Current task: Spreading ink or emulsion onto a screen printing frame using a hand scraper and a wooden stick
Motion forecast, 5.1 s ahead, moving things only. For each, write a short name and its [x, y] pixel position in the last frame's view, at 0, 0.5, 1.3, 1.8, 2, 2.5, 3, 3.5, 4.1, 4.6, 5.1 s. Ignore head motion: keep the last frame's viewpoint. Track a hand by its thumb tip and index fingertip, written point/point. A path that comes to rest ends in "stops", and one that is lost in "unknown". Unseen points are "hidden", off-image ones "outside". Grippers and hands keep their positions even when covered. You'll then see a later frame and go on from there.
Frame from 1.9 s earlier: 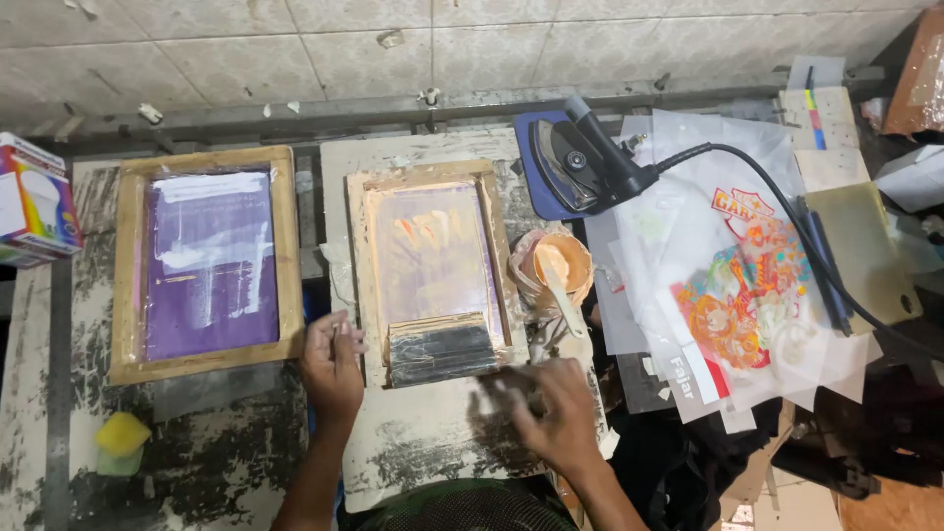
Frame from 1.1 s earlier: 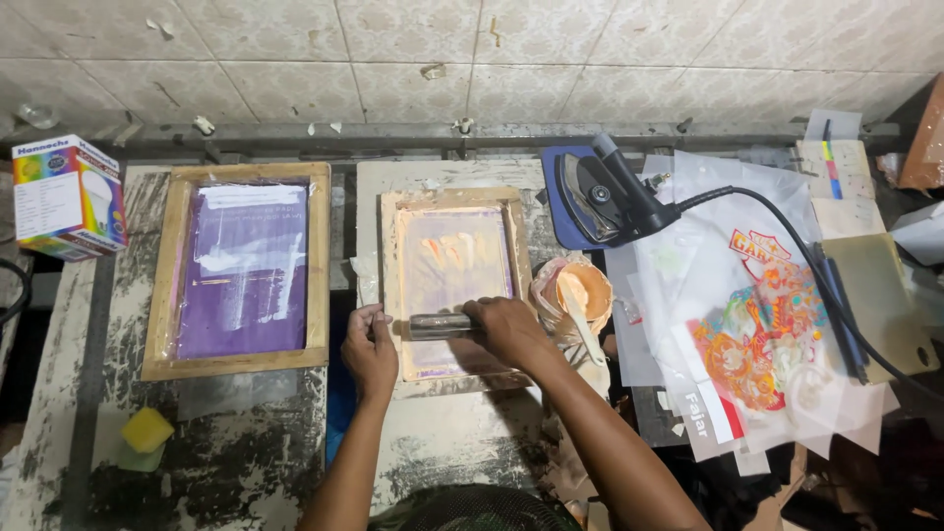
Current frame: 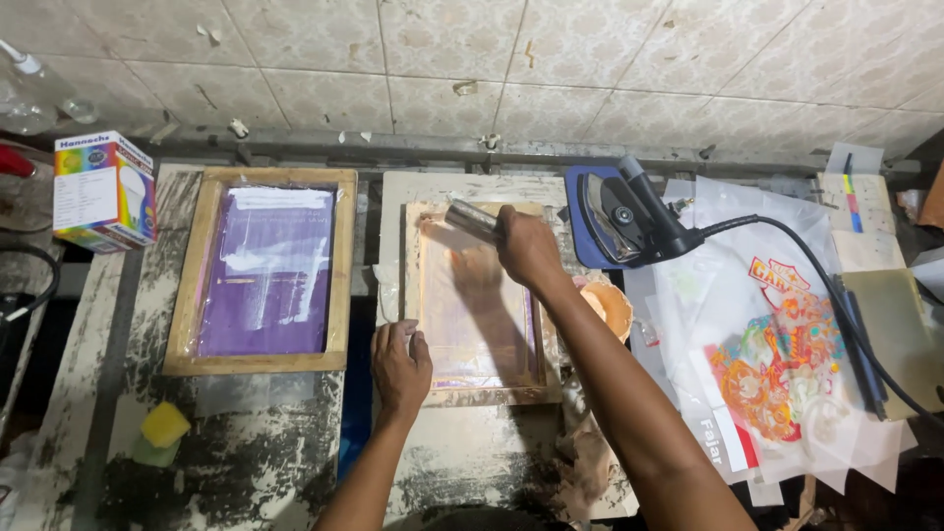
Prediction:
metal-handled squeegee: [485, 226] [474, 241] [480, 271] [478, 255] [471, 258] [481, 270] [484, 254] [476, 299] [485, 294] [478, 282] [478, 284]
right hand: [498, 244]/[503, 233] [494, 252]/[484, 244] [493, 280]/[489, 282] [491, 266]/[490, 269] [484, 267]/[485, 270] [494, 276]/[494, 282] [502, 263]/[498, 263] [492, 306]/[491, 309] [502, 303]/[497, 300] [486, 266]/[468, 288] [485, 289]/[477, 302]

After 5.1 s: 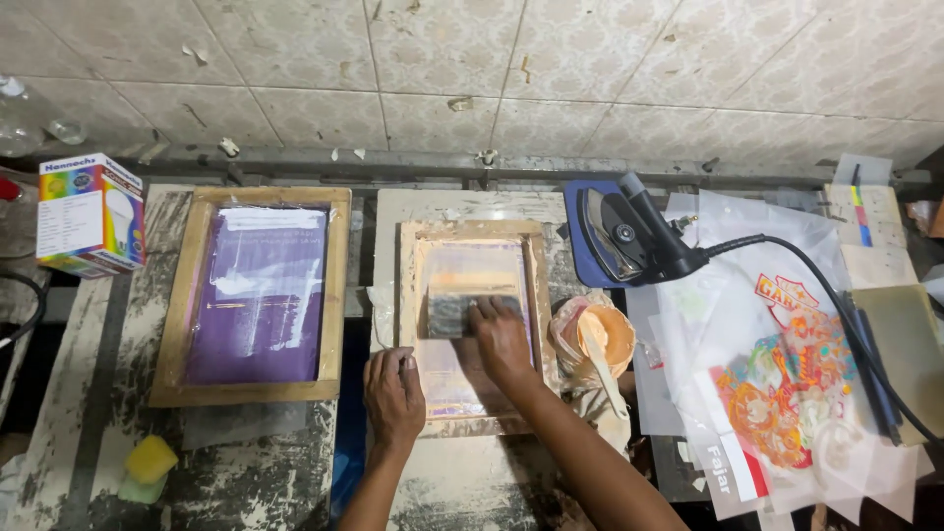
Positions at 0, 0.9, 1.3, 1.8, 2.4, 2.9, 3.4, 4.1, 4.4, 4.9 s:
metal-handled squeegee: [472, 311] [468, 305] [477, 326] [465, 297] [472, 305] [466, 268] [475, 309] [465, 266] [469, 320] [473, 303]
right hand: [479, 318]/[472, 328] [478, 295]/[485, 323] [499, 334]/[491, 334] [483, 303]/[482, 309] [476, 317]/[472, 313] [480, 272]/[483, 276] [495, 303]/[490, 311] [482, 274]/[485, 275] [489, 329]/[487, 331] [474, 313]/[474, 313]

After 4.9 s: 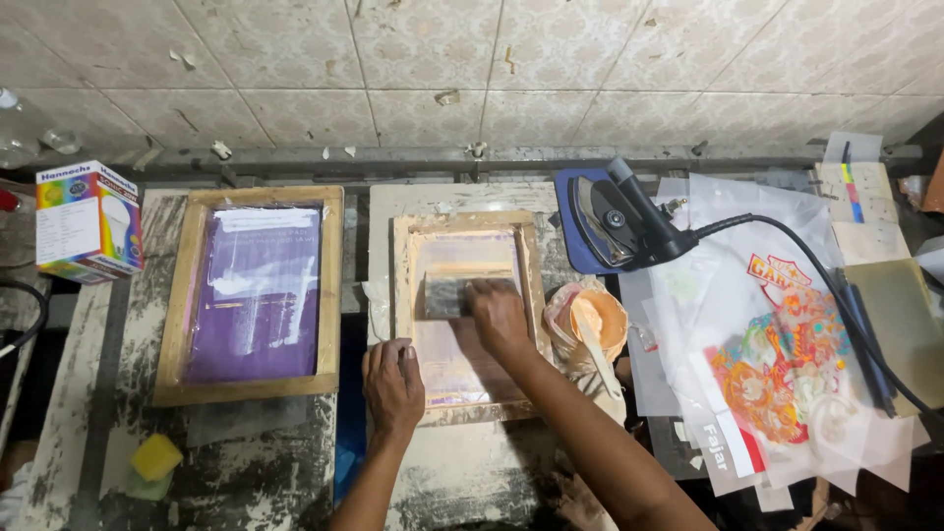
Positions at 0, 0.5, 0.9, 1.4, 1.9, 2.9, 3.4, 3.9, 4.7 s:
metal-handled squeegee: [468, 295] [464, 255] [470, 317] [467, 309] [463, 304] [456, 253] [468, 313] stops
right hand: [468, 305]/[469, 305] [478, 256]/[480, 261] [494, 328]/[495, 326] [485, 309]/[479, 312] [481, 313]/[482, 316] [475, 255]/[472, 256] [487, 324]/[489, 323] [491, 321]/[495, 325] [489, 316]/[490, 319]

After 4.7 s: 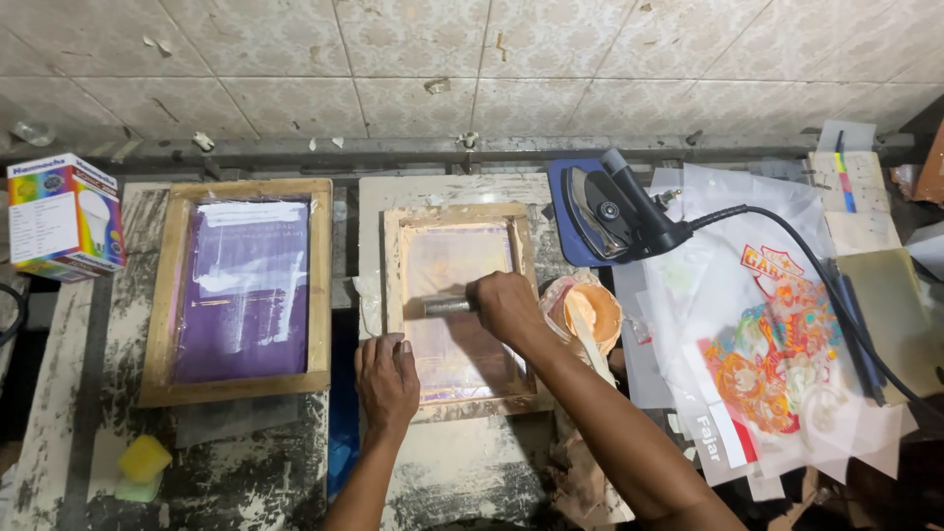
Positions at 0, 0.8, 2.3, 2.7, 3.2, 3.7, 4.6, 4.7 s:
metal-handled squeegee: [463, 305] [454, 255] [462, 307] [461, 280] [460, 253] [463, 297] [455, 274] [458, 312]
right hand: [482, 309]/[483, 312] [475, 254]/[472, 267] [477, 317]/[479, 319] [459, 281]/[471, 295] [476, 258]/[479, 267] [479, 304]/[478, 307] [474, 281]/[473, 287] [477, 327]/[479, 323]

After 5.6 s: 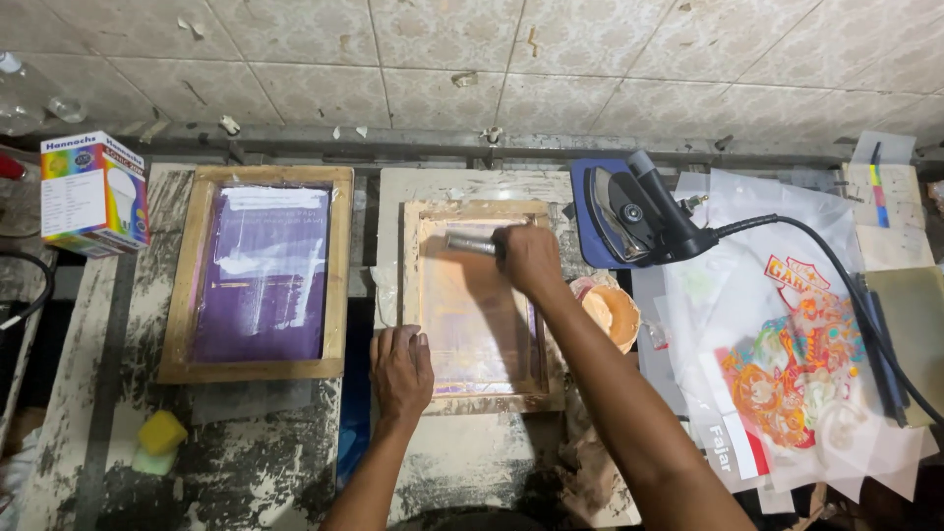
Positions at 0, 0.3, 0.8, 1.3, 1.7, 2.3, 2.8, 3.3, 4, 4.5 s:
metal-handled squeegee: [482, 243] [481, 242] [488, 318] [490, 281] [472, 264] [469, 245] [483, 279] [466, 283] [477, 291] [475, 253]
right hand: [508, 256]/[508, 257] [509, 247]/[506, 251] [509, 334]/[513, 323] [504, 307]/[510, 300] [483, 276]/[481, 278] [482, 255]/[490, 260] [507, 294]/[506, 286] [486, 290]/[485, 292] [478, 304]/[475, 302] [489, 263]/[491, 267]

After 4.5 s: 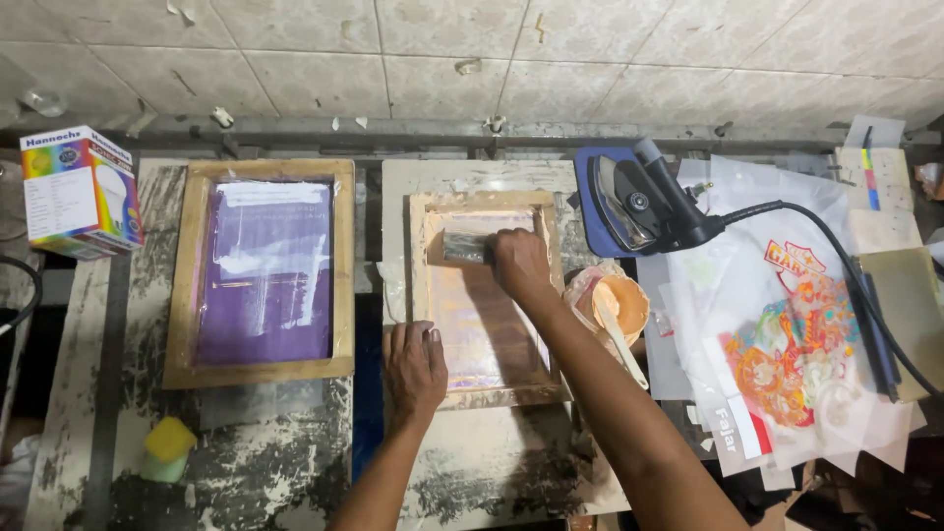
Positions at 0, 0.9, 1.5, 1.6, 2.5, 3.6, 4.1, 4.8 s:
metal-handled squeegee: [481, 248] [490, 289] [487, 319] [489, 307] [476, 241] [482, 269] [483, 285] [479, 316]
right hand: [495, 258]/[497, 262] [508, 298]/[513, 303] [508, 332]/[506, 332] [511, 314]/[510, 312] [500, 237]/[490, 245] [496, 278]/[492, 281] [498, 280]/[494, 288] [499, 322]/[501, 326]

